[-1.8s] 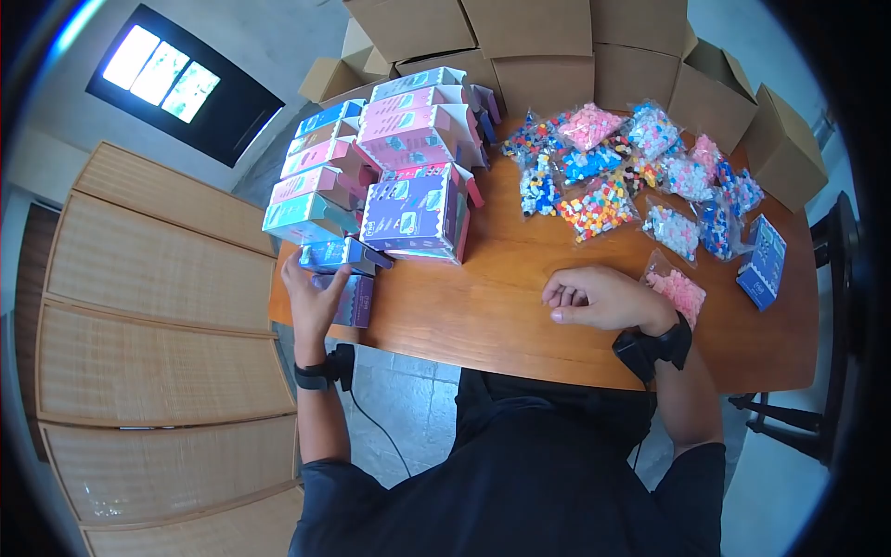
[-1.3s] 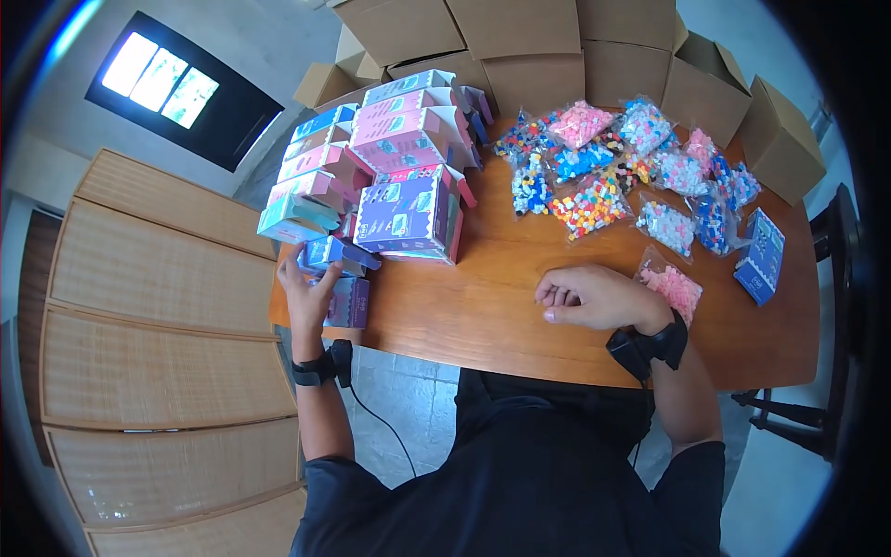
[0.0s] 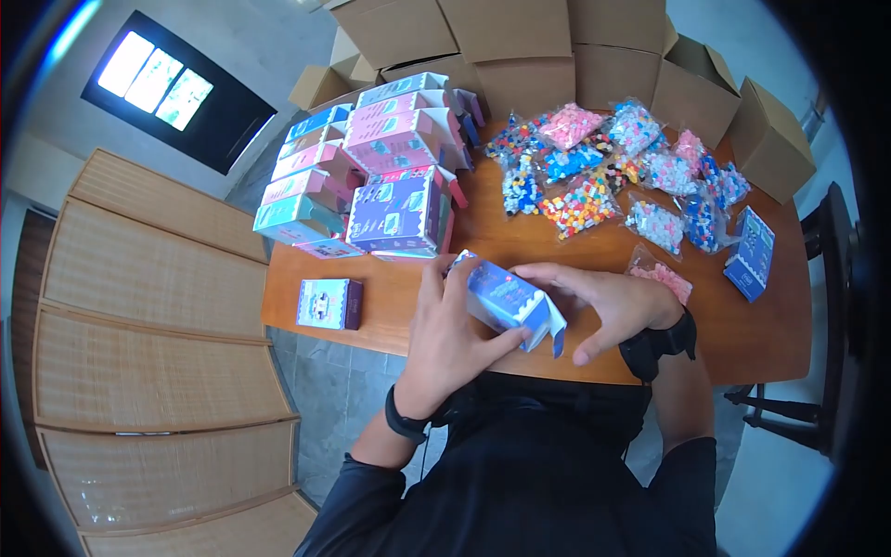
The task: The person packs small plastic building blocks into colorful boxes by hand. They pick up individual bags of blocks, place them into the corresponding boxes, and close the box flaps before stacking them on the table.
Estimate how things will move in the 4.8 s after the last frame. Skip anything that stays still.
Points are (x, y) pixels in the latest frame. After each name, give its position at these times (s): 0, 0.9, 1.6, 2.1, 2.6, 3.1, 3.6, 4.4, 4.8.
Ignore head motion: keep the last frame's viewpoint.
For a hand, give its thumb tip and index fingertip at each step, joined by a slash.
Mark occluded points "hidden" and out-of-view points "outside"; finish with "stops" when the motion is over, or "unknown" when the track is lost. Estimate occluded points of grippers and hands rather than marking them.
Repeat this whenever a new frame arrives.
blue and purple toy box: (505, 302) (586, 238) (552, 206) (579, 229) (564, 231) (557, 236) (545, 221) (550, 219) (557, 217)
bag of yellow, red and orange blocks: (579, 205) (579, 205) (579, 205) (579, 205) (579, 205) (579, 205) (579, 205) (629, 180) (631, 173)
left hand: (520, 331)/(475, 260) (578, 282)/(560, 182) (550, 244)/(523, 158) (559, 262)/(575, 178) (553, 270)/(555, 190) (550, 275)/(553, 194) (541, 264)/(530, 181) (540, 256)/(534, 177) (556, 254)/(538, 174)
right hand: (571, 363)/(521, 273) (614, 207)/(612, 186) (597, 230)/(586, 210) (596, 230)/(597, 195) (580, 254)/(575, 191) (564, 284)/(565, 192) (644, 182)/(656, 152) (641, 179)/(654, 172) (668, 179)/(671, 165)

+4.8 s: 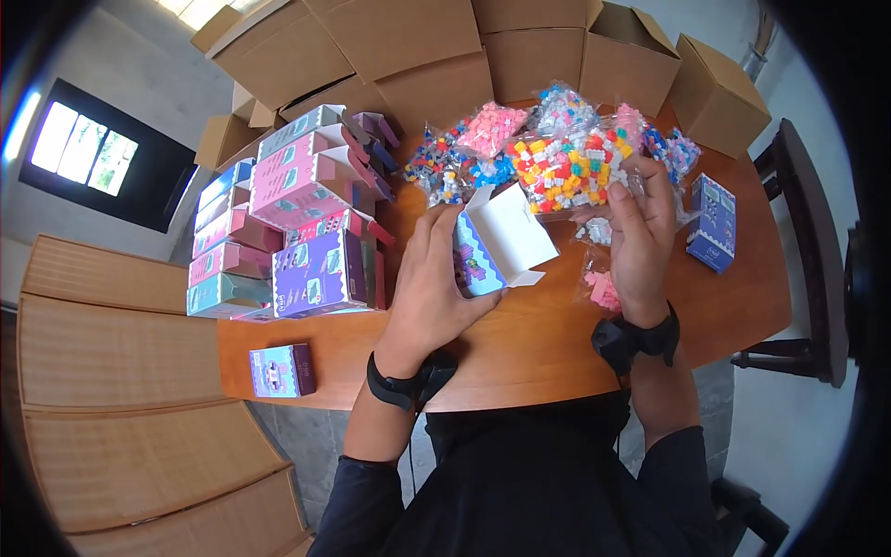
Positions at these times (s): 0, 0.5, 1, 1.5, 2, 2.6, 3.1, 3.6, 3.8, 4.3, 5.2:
blue and purple toy box: (490, 248) (480, 250) (471, 247) (480, 255) (488, 256) (525, 302) (505, 276) (517, 302) (520, 305) (518, 311) (515, 303)
bag of yellow, red and orange blocks: (568, 170) (517, 204) (505, 213) (497, 229) (517, 223) (550, 189) (540, 182) (528, 184) (526, 184) (517, 191) (531, 241)
left hand: (497, 287)/(459, 205) (498, 283)/(448, 208) (496, 273)/(443, 205) (503, 281)/(451, 205) (507, 288)/(457, 208) (511, 350)/(518, 251) (502, 322)/(485, 225) (511, 348)/(509, 259) (510, 347)/(509, 260) (504, 348)/(507, 264) (501, 349)/(502, 255)
right hand: (616, 183)/(617, 163) (556, 224)/(568, 190) (549, 236)/(561, 176) (564, 229)/(572, 175) (583, 220)/(601, 170) (591, 181)/(594, 161) (586, 185)/(593, 157) (583, 189)/(585, 173) (576, 192)/(575, 179) (550, 225)/(546, 200) (543, 247)/(535, 203)

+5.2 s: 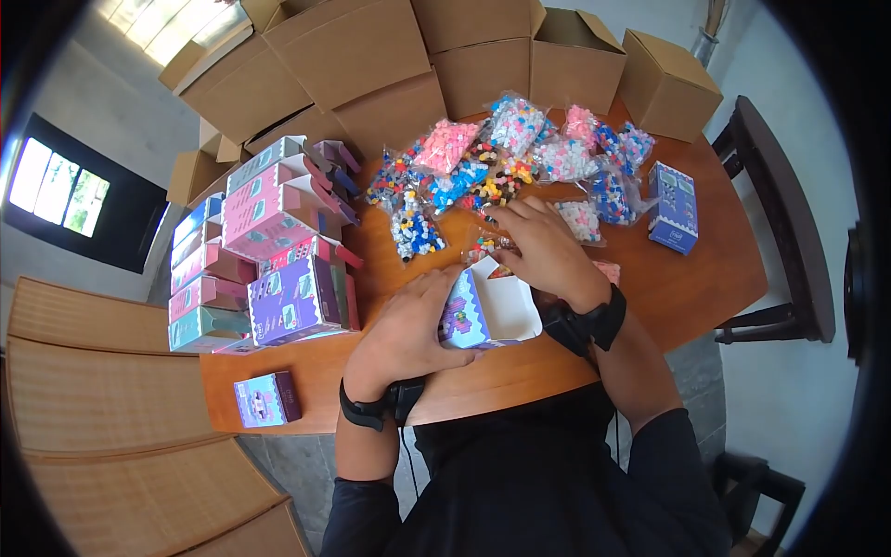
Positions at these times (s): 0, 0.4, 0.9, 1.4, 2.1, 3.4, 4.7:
blue and purple toy box: (482, 308) (486, 310) (453, 264) (457, 262) (473, 268) (473, 290) (373, 419)
bag of yellow, red and orange blocks: (489, 246) (489, 251) (514, 206) (480, 266) hidden hidden hidden
left hand: (474, 354)/(464, 264) (479, 352)/(472, 268) (460, 304)/(420, 228) (478, 301)/(426, 227) (484, 301)/(419, 234) (478, 299)/(431, 246) (384, 451)/(355, 387)
right hand: (504, 252)/(492, 211) (507, 259)/(498, 240) (557, 175)/(558, 180) (493, 267)/(481, 243) (519, 232)/(527, 192) (488, 273)/(464, 258) (476, 352)/(464, 338)

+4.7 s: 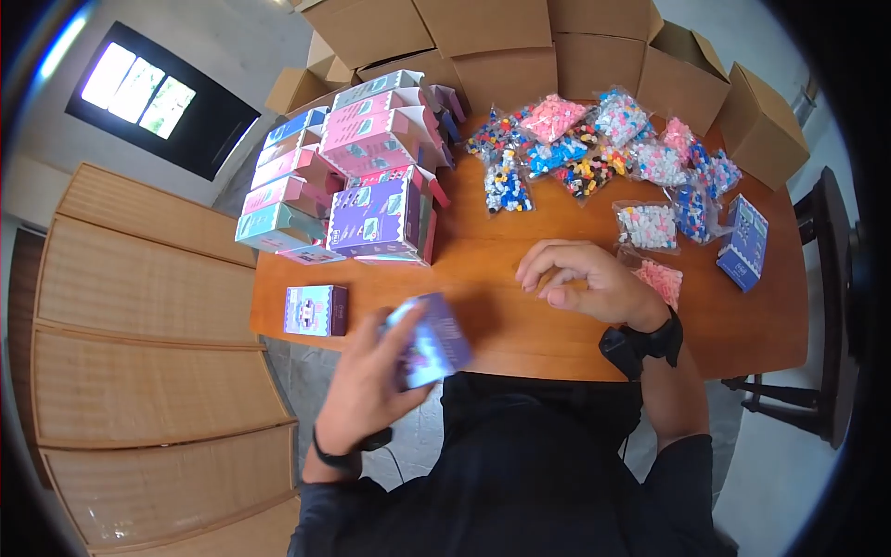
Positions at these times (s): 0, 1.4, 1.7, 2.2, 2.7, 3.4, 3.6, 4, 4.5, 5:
blue and purple toy box: (426, 341) (304, 298) stops
teal toy box: (277, 227) (277, 227) (287, 240) (256, 264) (480, 298) (542, 252) (555, 212) (553, 223) (556, 260) (548, 233)
bag of bright blue and white blocks: (558, 155) (558, 155) (558, 155) (558, 155) (558, 155) (586, 144) (647, 143) (600, 253) (616, 184) (620, 179)
left hand: (423, 380)/(421, 304) (259, 253)/(239, 220) (271, 267)/(258, 222) (243, 283)/(229, 260) (441, 330)/(452, 284) (502, 275)/(517, 228) (531, 239)/(533, 193) (544, 246)/(539, 206) (541, 268)/(552, 231) (530, 242)/(532, 202)
right hand: (545, 301)/(535, 288) (532, 308)/(523, 287) (535, 305)/(523, 279) (537, 271)/(538, 258) (567, 220)/(559, 192) (596, 184)/(594, 151) (674, 154)/(673, 134) (620, 268)/(582, 217) (634, 177)/(620, 144) (642, 169)/(627, 137)

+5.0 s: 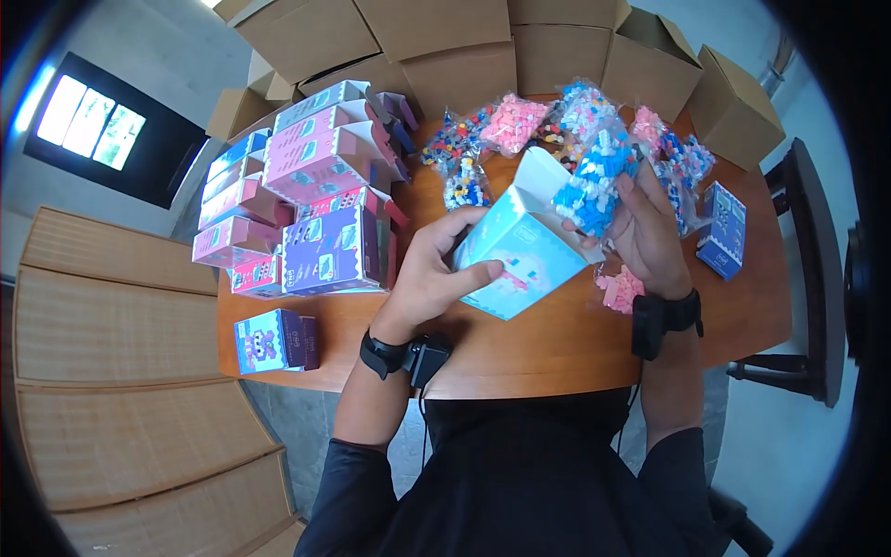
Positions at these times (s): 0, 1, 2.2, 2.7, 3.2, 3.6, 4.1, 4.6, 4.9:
teal toy box: (521, 252) (525, 262) (531, 241) (531, 248) (522, 232) (526, 226) (523, 231) (545, 242) (543, 245)
bag of bright blue and white blocks: (596, 184) (589, 207) (601, 195) (591, 234) (609, 220) (588, 264) (586, 259) (606, 177) (587, 210)
left hand: (504, 269)/(502, 221) (510, 285)/(514, 238) (510, 281)/(509, 222) (516, 285)/(521, 228) (512, 269)/(509, 217) (505, 254)/(507, 213) (513, 261)/(513, 216) (521, 274)/(518, 217) (522, 274)/(522, 221)
right hand: (624, 176)/(603, 138) (604, 214)/(601, 167) (634, 197)/(640, 158) (594, 249)/(602, 207) (635, 233)/(640, 182) (609, 266)/(591, 222) (612, 254)/(593, 215) (644, 186)/(644, 144) (604, 225)/(602, 168)

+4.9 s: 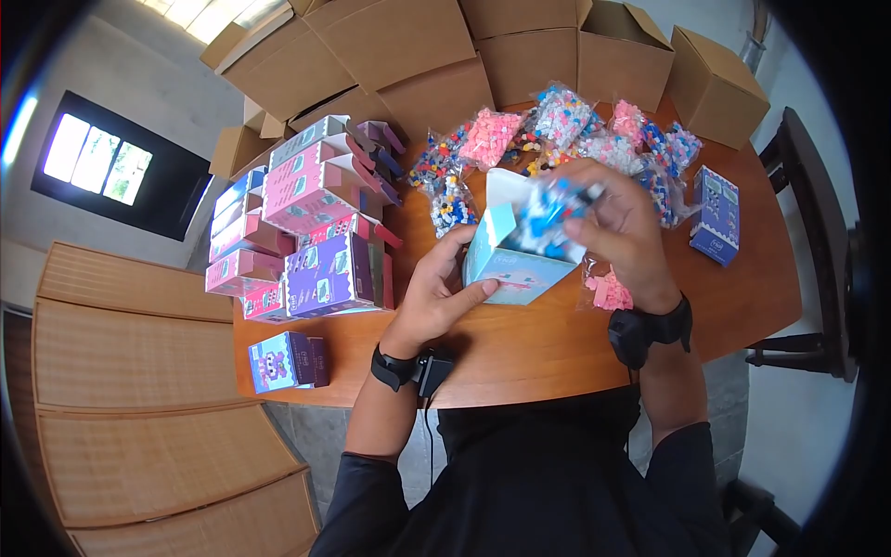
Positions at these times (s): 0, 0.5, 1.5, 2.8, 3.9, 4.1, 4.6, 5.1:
teal toy box: (517, 253) (483, 239) (493, 251) (518, 225) (276, 421) (245, 386) (251, 370) (251, 370)
left hand: (498, 284)/(495, 233) (471, 258)/(417, 187) (480, 257)/(439, 205) (508, 263)/(444, 197) (285, 443)/(274, 401) (253, 411)/(247, 372) (258, 394)/(262, 343) (308, 376)/(245, 371)
right hand: (569, 228)/(561, 171) (563, 210)/(565, 154) (522, 246)/(523, 215) (537, 219)/(528, 175) (489, 383)/(467, 359) (488, 384)/(465, 358) (487, 377)/(465, 349) (487, 377)/(464, 355)

